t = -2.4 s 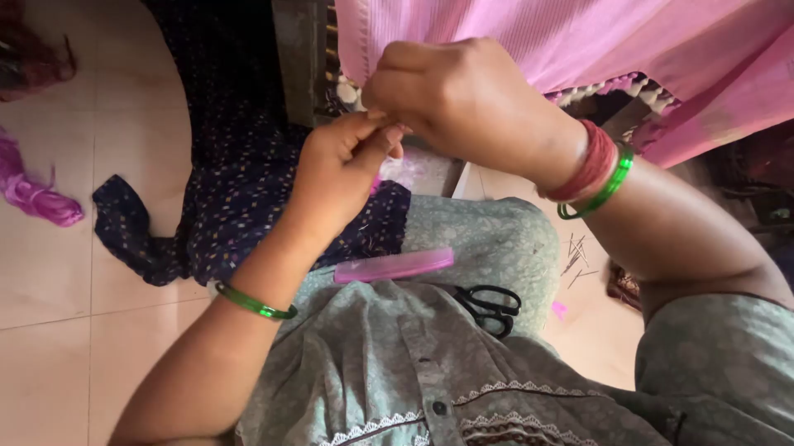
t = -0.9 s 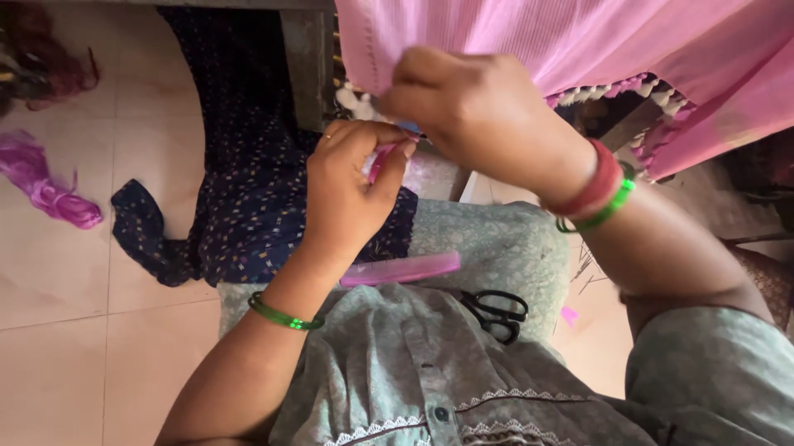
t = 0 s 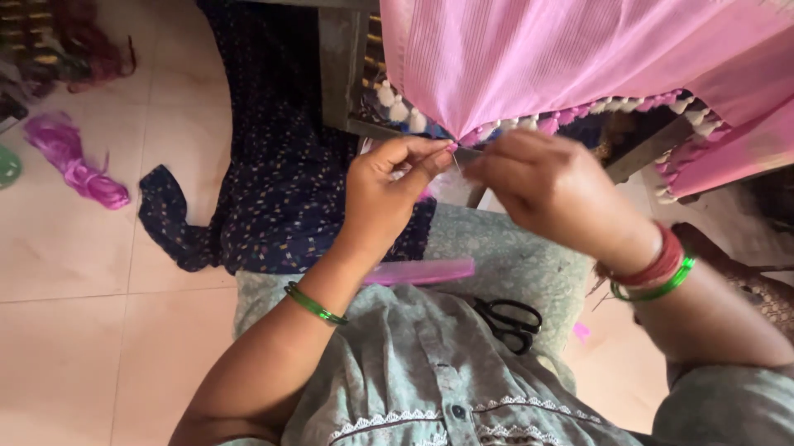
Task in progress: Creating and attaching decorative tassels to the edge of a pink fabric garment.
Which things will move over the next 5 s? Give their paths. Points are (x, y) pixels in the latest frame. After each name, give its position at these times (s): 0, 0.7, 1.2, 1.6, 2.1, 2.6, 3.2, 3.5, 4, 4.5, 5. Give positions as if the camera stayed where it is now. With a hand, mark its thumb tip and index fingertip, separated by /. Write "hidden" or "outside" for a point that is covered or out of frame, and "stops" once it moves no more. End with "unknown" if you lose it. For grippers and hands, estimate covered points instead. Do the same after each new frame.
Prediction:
pink fabric with tassel edge: (546, 52) (546, 46) (543, 57) (544, 64) (548, 53) (529, 56) (545, 45) (542, 47) (545, 57) (549, 49) (540, 56)
short pink thread bundle: (428, 188) (432, 190) (457, 161) (467, 163) (446, 187) (443, 143) (447, 177) (443, 180) (452, 175) (456, 156) (465, 150)
left hand: (446, 159)/(446, 149) (452, 158)/(455, 152) (463, 173)/(446, 174) (468, 177)/(458, 167) (451, 156)/(443, 154) (450, 163)/(445, 156) (447, 162)/(445, 159) (442, 150)/(436, 141) (440, 174)/(446, 172) (455, 175)/(450, 171) (471, 172)/(467, 160)
right hand: (489, 173)/(473, 167) (477, 128)/(478, 119) (474, 147)/(470, 145) (472, 153)/(469, 149) (460, 149)/(460, 146) (461, 155)/(464, 146) (476, 152)/(464, 132) (465, 159)/(452, 138) (487, 137)/(481, 130) (491, 115)/(508, 95) (470, 164)/(467, 160)

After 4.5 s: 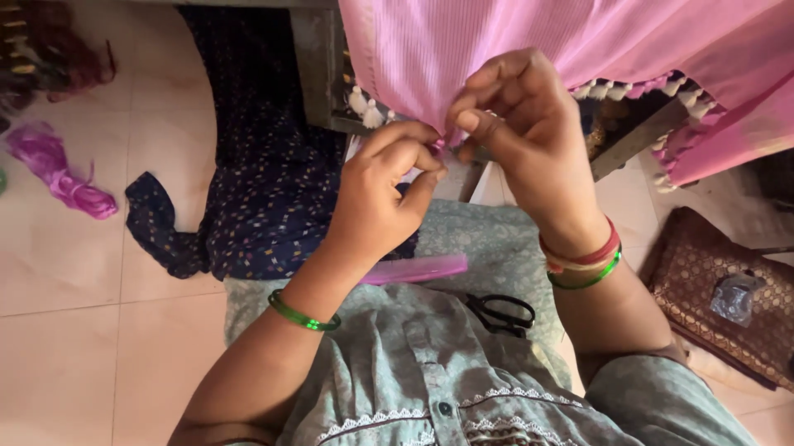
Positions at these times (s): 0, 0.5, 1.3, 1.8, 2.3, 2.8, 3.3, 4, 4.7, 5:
pink fabric with tassel edge: (521, 37) (513, 46) (510, 48) (506, 44) (514, 42) (515, 45) (516, 42) (531, 46) (521, 48) (518, 41)
short pink thread bundle: (435, 151) (444, 145) (423, 169) (446, 137) (425, 179) (438, 169) (442, 191) (448, 192) (437, 195) (442, 189)
left hand: (436, 170)/(430, 167) (451, 167)/(445, 155) (415, 119)/(400, 128) (445, 159)/(443, 149) (438, 150)/(438, 145) (430, 155)/(428, 144) (451, 164)/(444, 157) (448, 149)/(431, 147) (459, 162)/(460, 151) (433, 145)/(422, 149)
right hand: (467, 108)/(482, 87) (451, 159)/(449, 155) (470, 149)/(440, 138) (461, 171)/(457, 156) (465, 148)/(466, 121) (449, 154)/(443, 133) (473, 155)/(474, 144) (504, 161)/(504, 162) (484, 161)/(486, 162) (484, 154)/(495, 152)

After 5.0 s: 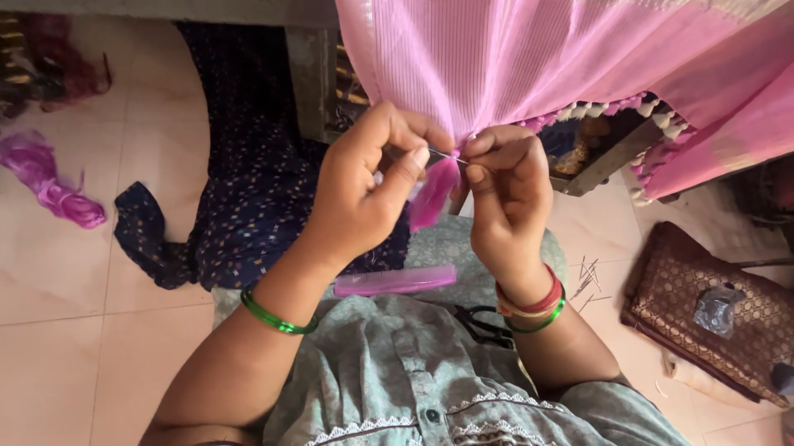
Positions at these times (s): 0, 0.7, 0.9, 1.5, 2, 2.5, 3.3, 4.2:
pink fabric with tassel edge: (502, 57) (497, 63) (498, 55) (499, 64) (493, 62) (480, 66) (477, 65) (488, 66)
black-handled scissors: (471, 321) (471, 321) (471, 321) (471, 321) (526, 314) (516, 276) (527, 256) (500, 231)
short pink thread bundle: (433, 195) (402, 192) (408, 195) (409, 185) (402, 163) (397, 198) (385, 183) (418, 182)
left hand: (424, 153)/(414, 156) (397, 139)/(385, 139) (407, 176)/(401, 176) (411, 181)/(408, 181) (411, 165)/(404, 164) (399, 163)/(390, 167) (403, 145)/(395, 132) (415, 168)/(421, 161)
right hand: (473, 162)/(483, 160) (443, 164)/(454, 167) (438, 181)/(440, 180) (452, 259)/(447, 253) (565, 342)/(553, 325) (542, 344)/(544, 327) (525, 304)/(545, 291) (491, 269)/(527, 264)

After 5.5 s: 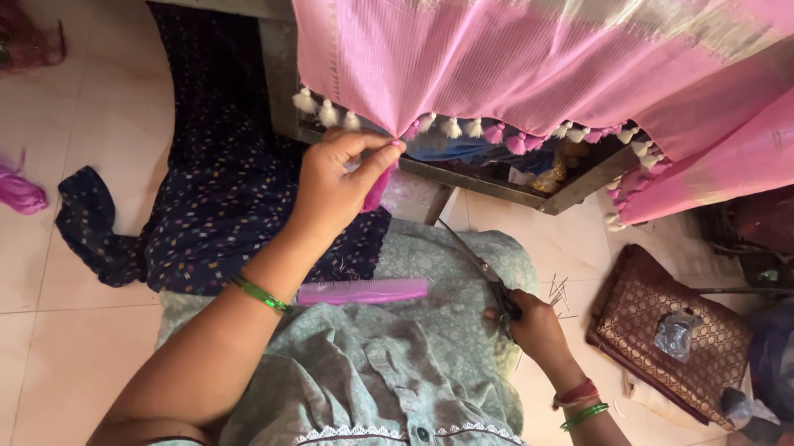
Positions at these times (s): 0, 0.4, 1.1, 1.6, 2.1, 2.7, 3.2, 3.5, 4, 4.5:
pink fabric with tassel edge: (484, 64) (464, 82) (434, 89) (433, 80) (448, 69) (457, 68) stops
black-handled scissors: (494, 280) (491, 284) (516, 248) (458, 200) (453, 195) (491, 288) (436, 347) stops
short pink thread bundle: (377, 186) (379, 175) (374, 182) (371, 196) (379, 182) (359, 187) (429, 236) (395, 213) (449, 204) (445, 212)
left hand: (396, 152)/(397, 145) (400, 146)/(404, 137) (386, 156)/(397, 156) (380, 166)/(389, 169) (384, 164)/(393, 170) (366, 165)/(377, 168) (429, 195)/(450, 197) (366, 168)/(384, 167) (366, 192)/(370, 200) (444, 238)/(445, 223)
right hand: (501, 314)/(508, 298) (487, 318)/(504, 305) (518, 303)/(545, 269) (479, 260)/(522, 224) (490, 246)/(513, 224) (510, 327)/(512, 311) (425, 303)/(416, 261) (447, 249)/(444, 247) (462, 196)/(467, 202) (444, 220)/(444, 217)

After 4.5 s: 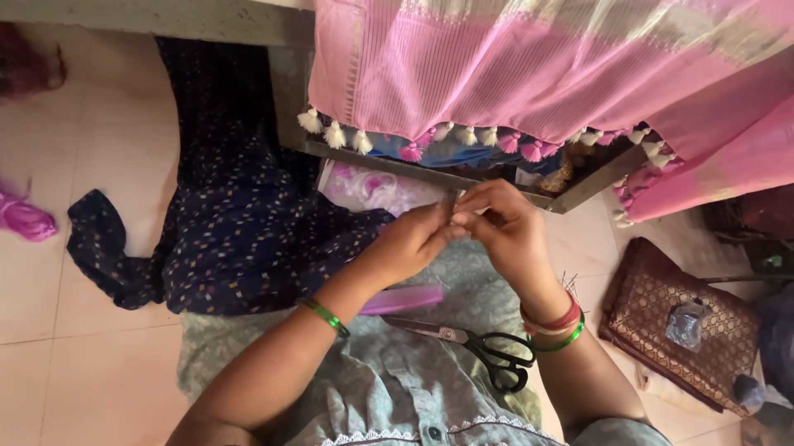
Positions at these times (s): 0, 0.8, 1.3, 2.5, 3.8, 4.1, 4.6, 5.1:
pink fabric with tassel edge: (496, 68) (496, 68) (496, 68) (496, 68) (504, 51) (501, 54) (496, 52) (494, 62)
short pink thread bundle: (458, 207) (454, 228) (482, 225) (458, 239) (495, 235) (513, 246) (508, 244) (498, 246)
left hand: (462, 232)/(461, 217) (460, 249)/(446, 254) (448, 262)/(445, 213) (458, 265)/(442, 259) (413, 143)/(418, 131) (407, 136)/(407, 121) (407, 135)/(404, 125) (343, 108)/(402, 130)
right hand: (462, 214)/(463, 211) (478, 215)/(476, 209) (491, 219)/(491, 206) (483, 214)/(480, 216) (552, 191)/(555, 190) (553, 195)/(557, 193) (548, 195)/(551, 193) (540, 195)/(543, 195)

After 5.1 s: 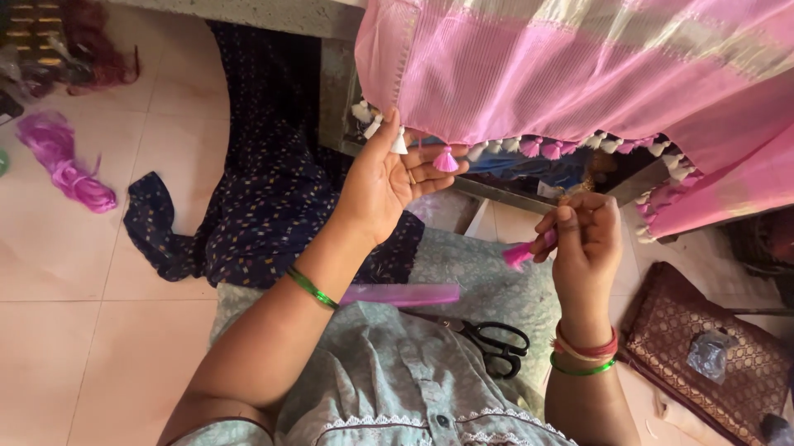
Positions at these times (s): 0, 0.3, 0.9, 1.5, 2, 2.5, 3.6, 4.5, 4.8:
pink fabric with tassel edge: (540, 69) (544, 72) (544, 73) (540, 73) (538, 76) (541, 80) (537, 84) (532, 83) (527, 86)
short pink thread bundle: (521, 253) (516, 256) (517, 258) (496, 256) (457, 249) (429, 207) (443, 184) hidden hidden
left hand: (386, 111)/(437, 136) (436, 130)/(452, 139) (418, 121)/(446, 140) (411, 136)/(412, 137) (408, 154)/(414, 156) (426, 172)/(430, 171) (429, 180)/(433, 181) stops
right hand: (565, 206)/(569, 206) (561, 208)/(564, 207) (559, 213)/(562, 212) (533, 216)/(532, 215) (474, 198)/(475, 195) (461, 176)/(449, 162) (476, 179)/(453, 164) (469, 169)/(456, 159) (463, 176)/(453, 168)

